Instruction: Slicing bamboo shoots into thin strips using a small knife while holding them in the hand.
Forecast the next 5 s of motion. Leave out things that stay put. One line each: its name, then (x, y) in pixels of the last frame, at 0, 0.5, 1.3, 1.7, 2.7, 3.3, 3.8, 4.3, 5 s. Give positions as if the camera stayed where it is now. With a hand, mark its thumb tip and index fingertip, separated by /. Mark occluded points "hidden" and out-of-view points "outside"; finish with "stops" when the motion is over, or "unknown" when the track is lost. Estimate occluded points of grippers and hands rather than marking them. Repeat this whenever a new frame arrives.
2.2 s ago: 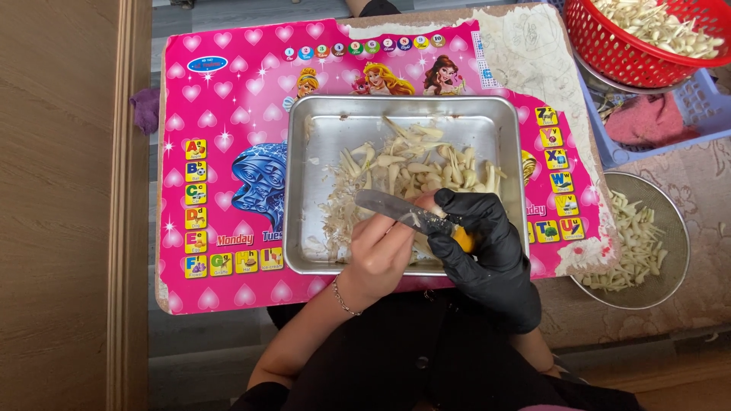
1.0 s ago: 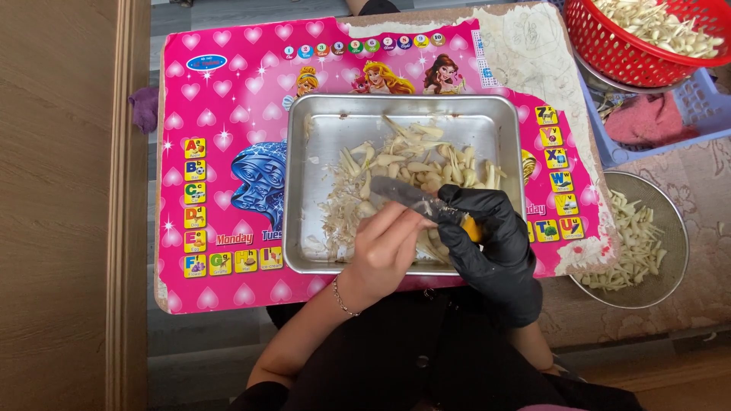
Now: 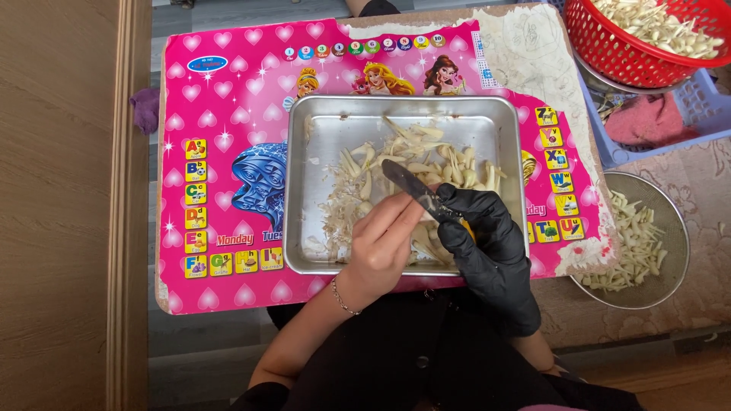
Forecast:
small knife with yellow handle: (431, 201) (427, 201) (417, 218) (417, 216) (502, 189) (451, 203) (448, 219) (490, 189) (424, 233)
pale bulb-ended bamboo shoot: (425, 215) (423, 210) (402, 217) (405, 215) (429, 218) (417, 199) (425, 205) (428, 206) (410, 212)
left hand: (406, 213)/(429, 200) (420, 209)/(428, 206) (415, 210)/(416, 223) (411, 212)/(419, 218) (433, 209)/(434, 207) (418, 205)/(415, 186) (418, 213)/(435, 207) (420, 209)/(442, 201) (420, 203)/(402, 220)
right hand: (429, 231)/(441, 194) (446, 218)/(439, 202) (426, 247)/(434, 210) (428, 242)/(438, 210) (446, 210)/(453, 202) (458, 217)/(448, 185) (456, 218)/(468, 186) (485, 202)/(488, 184) (442, 232)/(447, 197)

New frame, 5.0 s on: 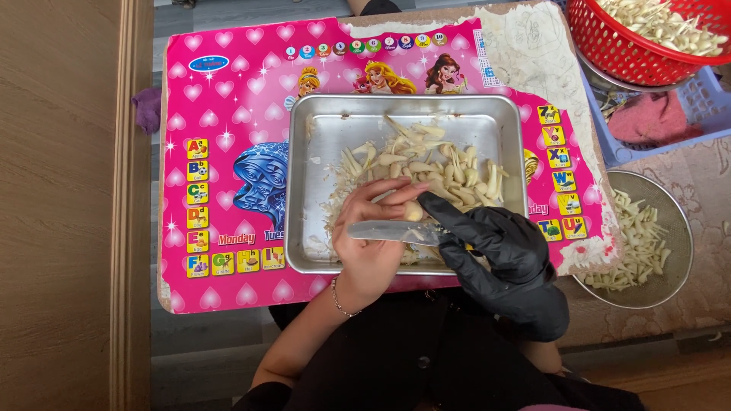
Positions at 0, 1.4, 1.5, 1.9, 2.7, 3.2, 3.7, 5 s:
small knife with yellow handle: (425, 234) (416, 241) (414, 241) (414, 242) (405, 237) (430, 234) (420, 235) (426, 213)
left hand: (421, 203)/(403, 221) (408, 213)/(409, 221) (409, 215)/(410, 221) (408, 219)/(413, 223) (407, 211)/(413, 224) (410, 205)/(407, 212) (410, 204)/(410, 220) (410, 214)/(413, 226)
right hand: (443, 232)/(449, 198) (429, 256)/(430, 208) (427, 262)/(432, 210) (427, 260)/(451, 203) (438, 219)/(440, 193) (436, 245)/(435, 205) (431, 248)/(441, 206) (432, 255)/(448, 193)

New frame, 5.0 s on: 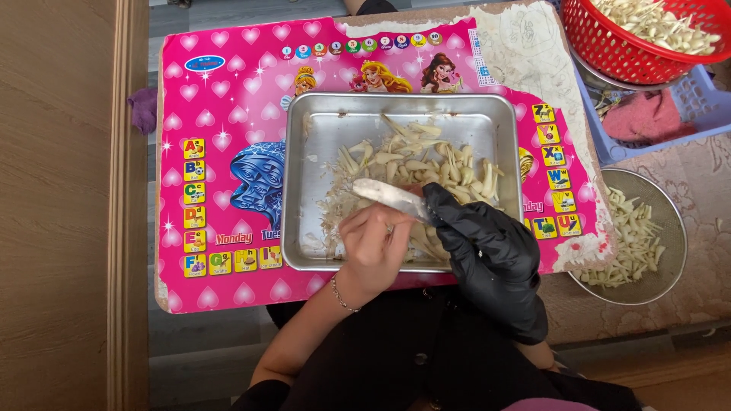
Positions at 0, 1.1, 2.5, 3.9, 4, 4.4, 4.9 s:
small knife with yellow handle: (423, 209) (425, 217) (449, 193) (428, 193) stops
pale bulb-ended bamboo shoot: (405, 209) (406, 196) (387, 171) (391, 200) stops
left hand: (407, 210)/(410, 222) (412, 199)/(428, 187) (375, 178)/(387, 154) (409, 193)/(394, 178) (408, 194)/(392, 179) (411, 199)/(395, 189) (412, 202)/(395, 189)
right hand: (429, 250)/(444, 189) (428, 247)/(435, 207) (442, 219)/(444, 195) (435, 218)/(420, 204) (431, 221)/(420, 201) (434, 219)/(429, 198) (433, 218)/(426, 204)

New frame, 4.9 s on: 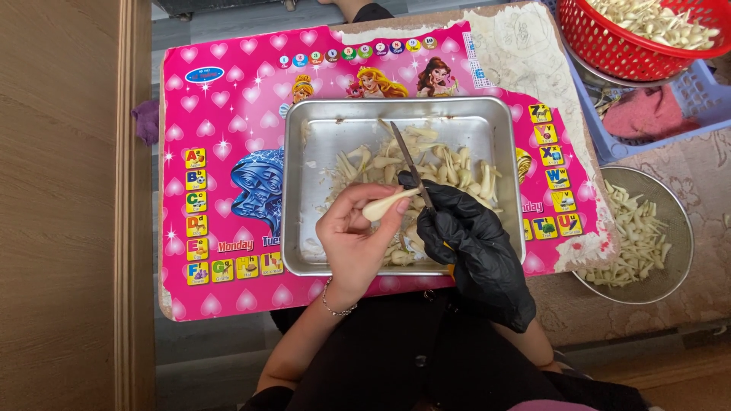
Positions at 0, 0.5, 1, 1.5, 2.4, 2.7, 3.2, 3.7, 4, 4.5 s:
small knife with yellow handle: (424, 196) (427, 195) (427, 193) (431, 192) (440, 198) (437, 191) (457, 180) (446, 185) (470, 192) (468, 208)
pale bulb-ended bamboo shoot: (386, 203) (390, 210) (394, 212) (397, 213) (404, 212) (407, 219) (410, 214) (397, 209) (419, 212) (410, 212)
left hand: (406, 204)/(390, 192) (410, 206)/(392, 208) (414, 209)/(398, 215) (416, 210)/(400, 214) (424, 213)/(410, 223) (425, 213)/(417, 232) (419, 207)/(416, 220) (414, 204)/(405, 206) (426, 212)/(429, 217) (422, 222)/(416, 193)
right hand: (428, 220)/(422, 206) (428, 216)/(419, 222) (429, 218)/(426, 200) (439, 220)/(432, 197) (447, 215)/(437, 197) (446, 218)/(438, 196) (468, 201)/(459, 168) (449, 203)/(440, 180) (451, 217)/(457, 176) (433, 226)/(434, 217)

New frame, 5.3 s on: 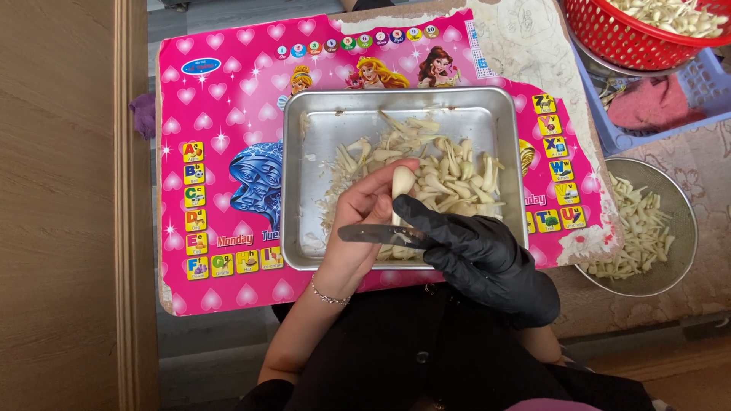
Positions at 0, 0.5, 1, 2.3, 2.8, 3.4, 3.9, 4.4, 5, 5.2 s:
small knife with yellow handle: (413, 237) (415, 231) (467, 203) (501, 194) (576, 197) (517, 209) (616, 200) (541, 200) (457, 200) (443, 218)
pale bulb-ended bamboo shoot: (401, 191) (400, 192) (398, 196) (426, 210) (398, 203) (410, 202) (537, 173) (691, 229) hidden hidden
left hand: (386, 194)/(406, 162) (396, 199)/(411, 176) (402, 208)/(403, 178) (426, 223)/(419, 201) (408, 216)/(386, 197) (412, 204)/(400, 195) (446, 220)/(439, 170) (423, 215)/(434, 211) (429, 213)/(430, 198) (426, 213)/(431, 200)
right hand: (416, 260)/(407, 213) (417, 251)/(408, 220) (433, 231)/(440, 195) (460, 215)/(446, 212) (507, 200)/(500, 194) (448, 208)/(480, 180) (565, 179)/(584, 168) (684, 196)/(691, 184) (460, 227)/(460, 177) (442, 238)/(438, 190)

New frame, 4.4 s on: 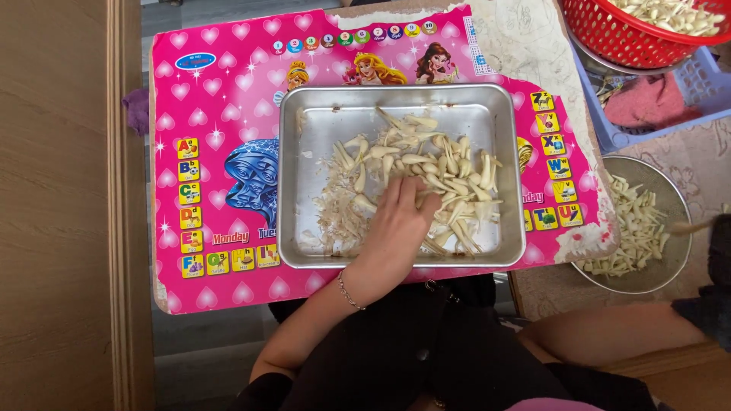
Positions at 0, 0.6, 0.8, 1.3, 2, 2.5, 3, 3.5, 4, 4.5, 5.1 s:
small knife with yellow handle: (541, 197) (457, 197) (443, 216) (439, 217) (438, 212) (438, 204) (438, 195) (466, 179) (426, 206) (428, 223) (416, 222)
pale tapered bamboo shoot: (423, 196) (427, 205) (423, 207) (416, 210) (418, 212) (422, 210) (426, 207) (420, 199) (393, 190) (408, 200) (404, 199)
left hand: (422, 213)/(433, 209) (429, 210)/(430, 195) (425, 211)/(431, 198) (419, 206)/(425, 203) (424, 207)/(427, 203) (432, 209)/(434, 200) (434, 207)/(435, 201) (430, 202)/(433, 189) (396, 178)/(395, 175) (416, 204)/(403, 195) (411, 198)/(411, 185)
right hand: (682, 194)/(689, 182) (460, 225)/(460, 174) (442, 236)/(438, 187) (432, 235)/(434, 206) (426, 231)/(438, 199) (436, 232)/(450, 197) (441, 218)/(450, 188) (473, 195)/(473, 157) (433, 223)/(437, 184) (414, 233)/(430, 200) (427, 229)/(437, 200)

